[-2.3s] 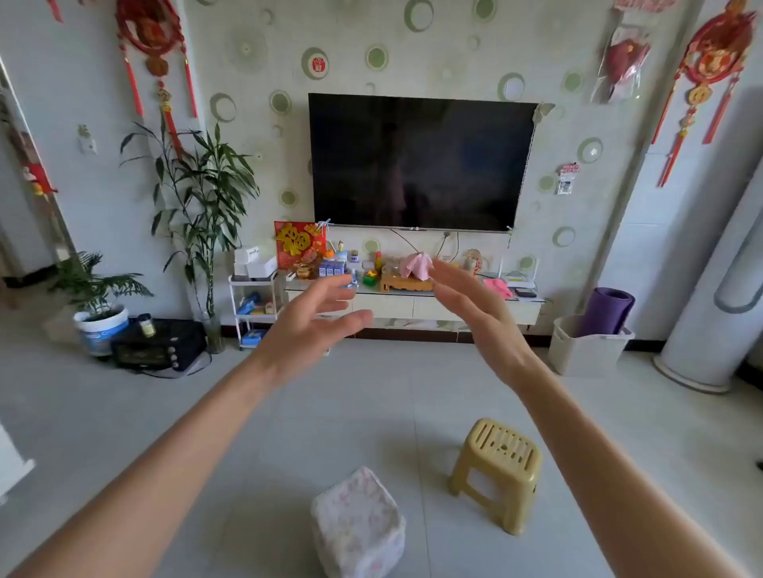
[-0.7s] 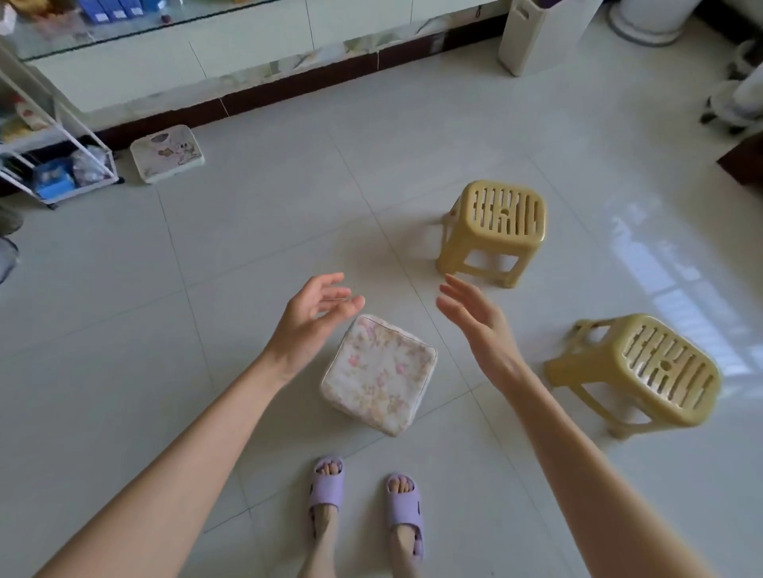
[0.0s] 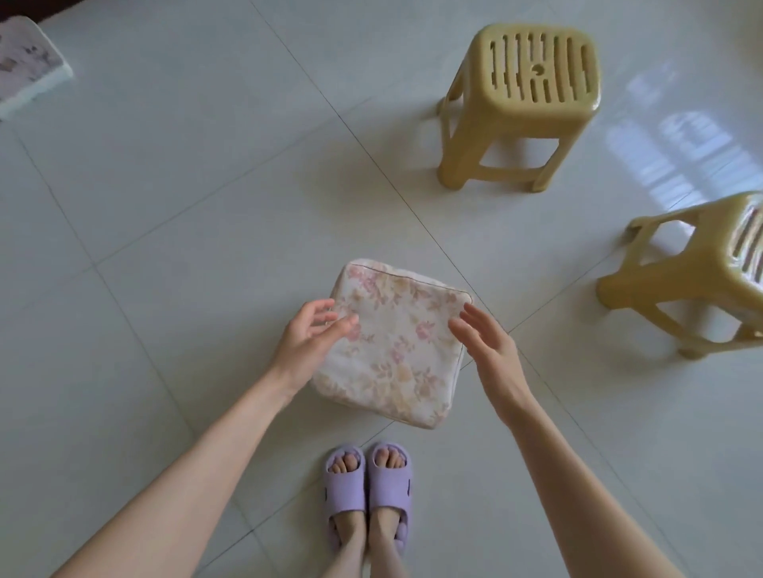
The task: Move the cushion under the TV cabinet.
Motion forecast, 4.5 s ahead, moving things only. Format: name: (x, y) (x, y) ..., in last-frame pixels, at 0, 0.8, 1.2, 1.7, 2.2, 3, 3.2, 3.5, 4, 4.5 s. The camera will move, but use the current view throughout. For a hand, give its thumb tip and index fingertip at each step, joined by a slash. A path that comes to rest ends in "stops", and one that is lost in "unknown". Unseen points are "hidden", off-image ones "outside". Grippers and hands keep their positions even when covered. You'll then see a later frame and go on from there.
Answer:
floral fabric cushion: (392, 342) (391, 345) (377, 337) (190, 189) hidden outside outside outside outside outside
left hand: (357, 319)/(342, 299) (363, 330)/(351, 311) (333, 330)/(322, 304) outside unknown
right hand: (444, 323)/(449, 303) (427, 331)/(441, 320) (415, 314)/(429, 298) outside unknown

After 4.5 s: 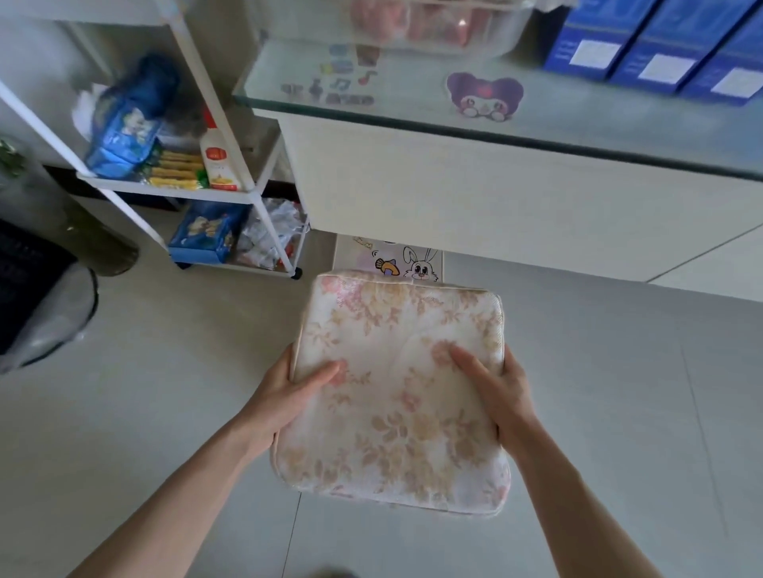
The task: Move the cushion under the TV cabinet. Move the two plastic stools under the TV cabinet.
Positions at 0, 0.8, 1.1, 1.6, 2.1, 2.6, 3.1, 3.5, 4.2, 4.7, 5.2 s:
floral fabric cushion: (395, 392) (392, 382) (392, 379) (391, 373) (372, 351) stops
left hand: (342, 364)/(333, 350) (345, 352)/(338, 336) (345, 348)/(338, 333) (344, 350)/(333, 337) (365, 426)/(310, 362) unknown
right hand: (451, 347)/(464, 338) (441, 337)/(452, 331) (439, 334)/(451, 327) (437, 345)/(459, 329) (519, 432)/(545, 381) unknown

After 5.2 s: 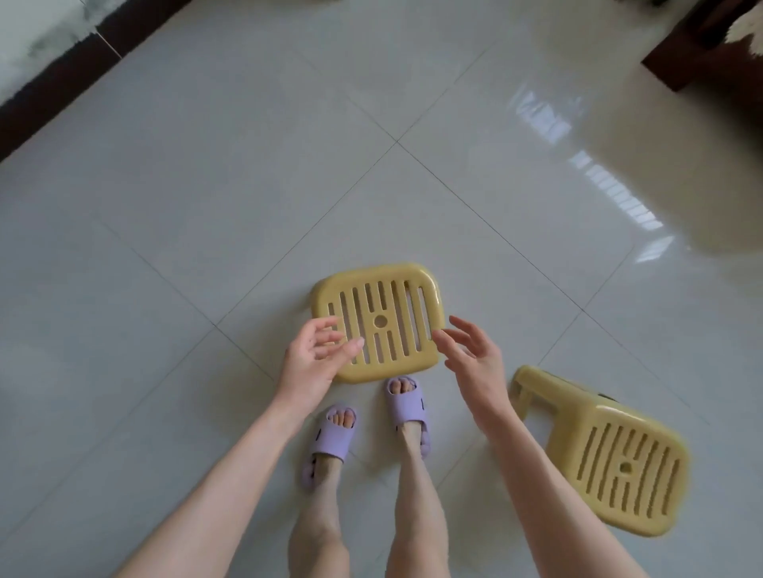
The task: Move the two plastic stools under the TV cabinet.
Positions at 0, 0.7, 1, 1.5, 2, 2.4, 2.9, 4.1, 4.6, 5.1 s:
yellow plastic stool: (379, 322) (384, 323) (385, 323) (341, 308) (150, 270) outside outside outside outside outside
left hand: (364, 341)/(342, 318) (354, 329)/(308, 327) (354, 331)/(321, 324) (285, 331)/(247, 325) outside outside outside outside outside outside
right hand: (434, 332)/(444, 314) (404, 313)/(436, 290) (405, 313)/(432, 285) (368, 275)/(406, 230) (48, 206)/(157, 90) outside outside outside outside outside

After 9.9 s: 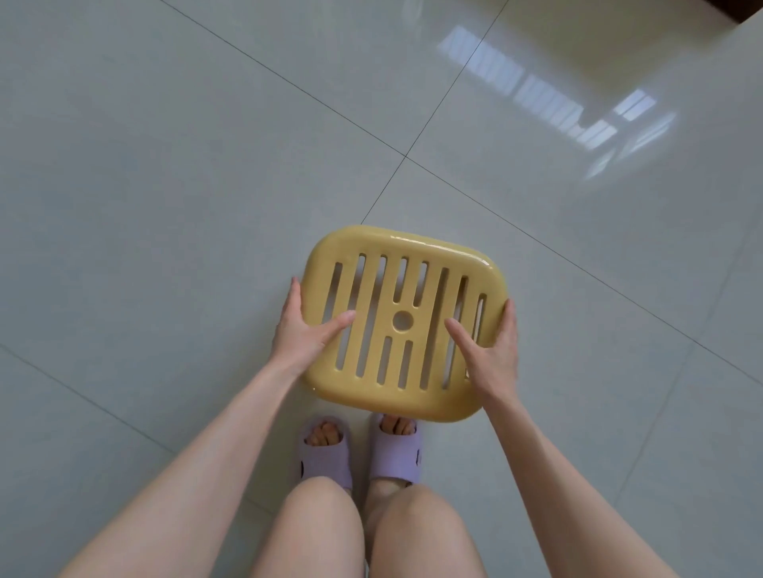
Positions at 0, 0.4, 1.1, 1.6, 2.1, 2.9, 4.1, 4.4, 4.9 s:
yellow plastic stool: (403, 322) (399, 324) (55, 130) hidden hidden hidden hidden outside outside
right hand: (447, 319)/(510, 295) (445, 308)/(511, 279) unknown

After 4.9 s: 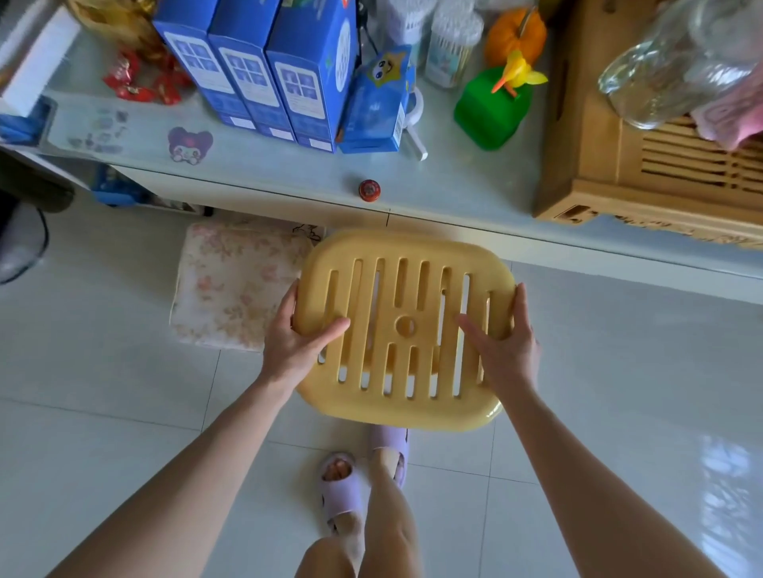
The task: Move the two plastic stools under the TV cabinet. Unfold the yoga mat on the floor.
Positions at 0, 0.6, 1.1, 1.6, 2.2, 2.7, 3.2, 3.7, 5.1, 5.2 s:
yellow plastic stool: (405, 329) (398, 320) (395, 315) (394, 312) (392, 311) (390, 328) (390, 328) (390, 328) hidden hidden
left hand: (348, 321)/(319, 281) (348, 313)/(320, 281) (357, 309)/(333, 286) (358, 305)/(334, 286) (357, 302)/(328, 281) (354, 321)/(317, 293) (461, 478)/(383, 351) unknown
right hand: (457, 314)/(521, 281) (441, 305)/(494, 277) (432, 302)/(476, 280) (427, 299)/(469, 281) (426, 298)/(468, 282) (441, 321)/(471, 302) (659, 480)/(690, 421) unknown

